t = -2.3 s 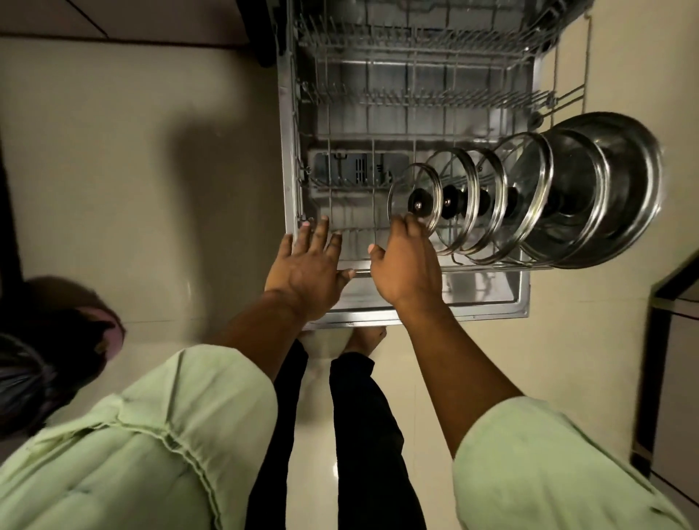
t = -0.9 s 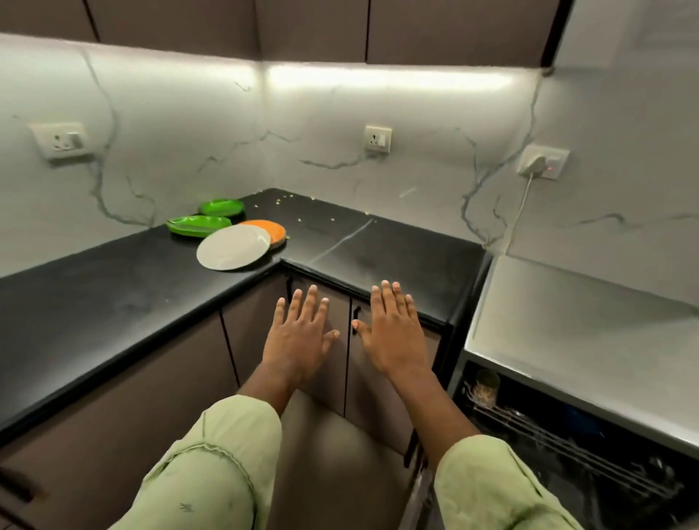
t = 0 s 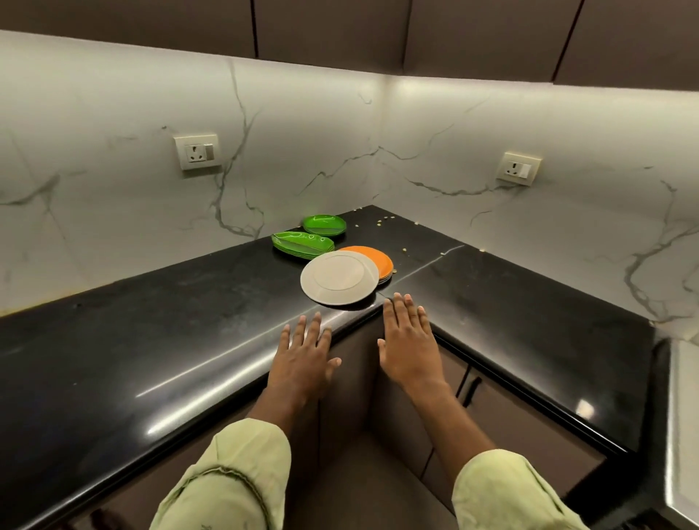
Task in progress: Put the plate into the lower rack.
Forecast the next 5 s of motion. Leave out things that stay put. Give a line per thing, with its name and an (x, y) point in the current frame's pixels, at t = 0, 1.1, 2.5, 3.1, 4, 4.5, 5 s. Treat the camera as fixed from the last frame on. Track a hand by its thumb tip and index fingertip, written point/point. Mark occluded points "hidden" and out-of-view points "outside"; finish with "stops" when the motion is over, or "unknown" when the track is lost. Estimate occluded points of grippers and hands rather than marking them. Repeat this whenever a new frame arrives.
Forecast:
white plate with pink roses: (340, 278) (340, 278) (373, 229) (409, 322) outside outside outside
left hand: (339, 354)/(328, 319) (324, 334)/(307, 303) (323, 334)/(309, 299) (351, 361)/(346, 326) outside/(375, 499) outside outside
right hand: (378, 334)/(389, 293) (361, 292)/(348, 271) (394, 240)/(394, 239) (443, 352)/(436, 347) outside outside outside

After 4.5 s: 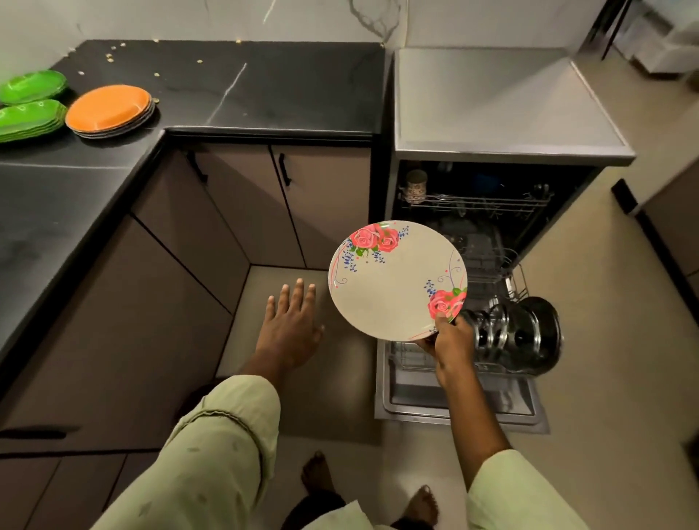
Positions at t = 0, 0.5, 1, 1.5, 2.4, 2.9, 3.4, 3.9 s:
white plate with pink roses: (398, 281) (499, 285) (544, 259) (551, 246) (536, 247) (535, 248) (529, 246) (529, 247)
left hand: (322, 321)/(310, 280) (414, 320)/(400, 280) (464, 287)/(456, 258) (482, 289)/(475, 271) (482, 299)/(472, 282) (482, 303)/(473, 285) stops
right hand: (436, 313)/(431, 310) (522, 312)/(523, 306) (570, 272)/(569, 282) (569, 258)/(575, 258) (544, 251)/(550, 252) (547, 252)/(552, 253) (537, 250)/(544, 249) (537, 252)/(544, 252)

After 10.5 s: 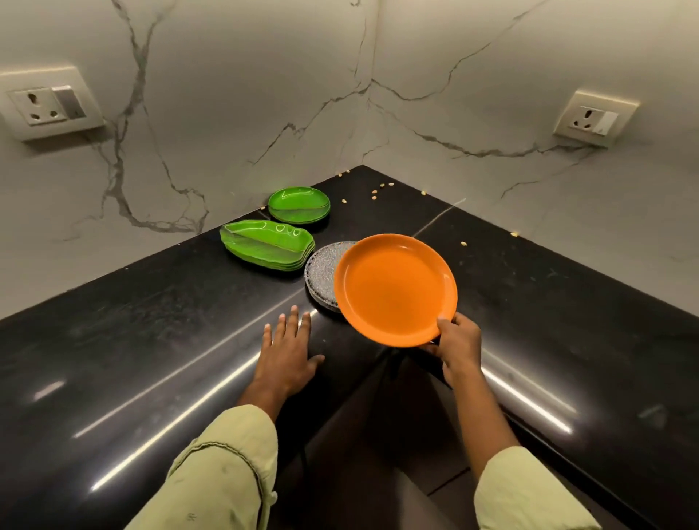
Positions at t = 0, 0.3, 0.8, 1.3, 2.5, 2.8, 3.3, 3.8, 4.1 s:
orange plate: (395, 290) (411, 360) (431, 508) outside outside outside outside outside outside
left hand: (322, 353)/(304, 307) (335, 421)/(319, 363) outside/(292, 522) outside outside outside outside outside outside
right hand: (442, 319)/(430, 318) (468, 401)/(457, 402) outside outside unknown

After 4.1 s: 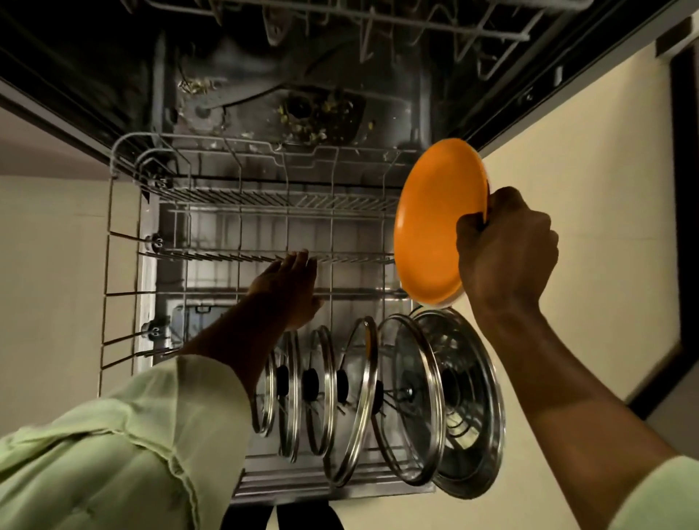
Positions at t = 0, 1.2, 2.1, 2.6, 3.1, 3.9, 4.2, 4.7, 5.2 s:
orange plate: (440, 221) (412, 221) (410, 222) (410, 222) (410, 222) hidden hidden hidden hidden
left hand: (322, 293)/(314, 247) (331, 305)/(316, 245) (302, 297)/(301, 246) (192, 358)/(191, 291) unknown
right hand: (478, 201)/(491, 208) (439, 212)/(458, 185) (353, 272)/(371, 245) (238, 337)/(263, 282) unknown

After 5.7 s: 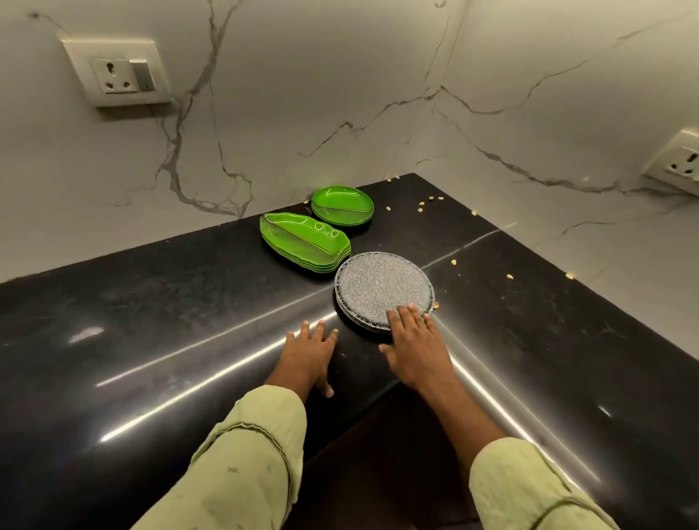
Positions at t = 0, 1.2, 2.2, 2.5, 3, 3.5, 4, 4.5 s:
grey speckled plate: (383, 288) (384, 289) (405, 237) (447, 264) (436, 312) (460, 400) outside outside
left hand: (327, 392)/(333, 325) (326, 392)/(337, 318) (325, 392)/(338, 318) (324, 391)/(339, 318) (354, 382)/(352, 326) (370, 487)/(361, 411) outside outside
right hand: (380, 343)/(389, 304) (379, 330)/(368, 287) (428, 253)/(425, 247) (466, 295)/(469, 295) (473, 355)/(471, 347) (512, 477)/(506, 470) outside outside

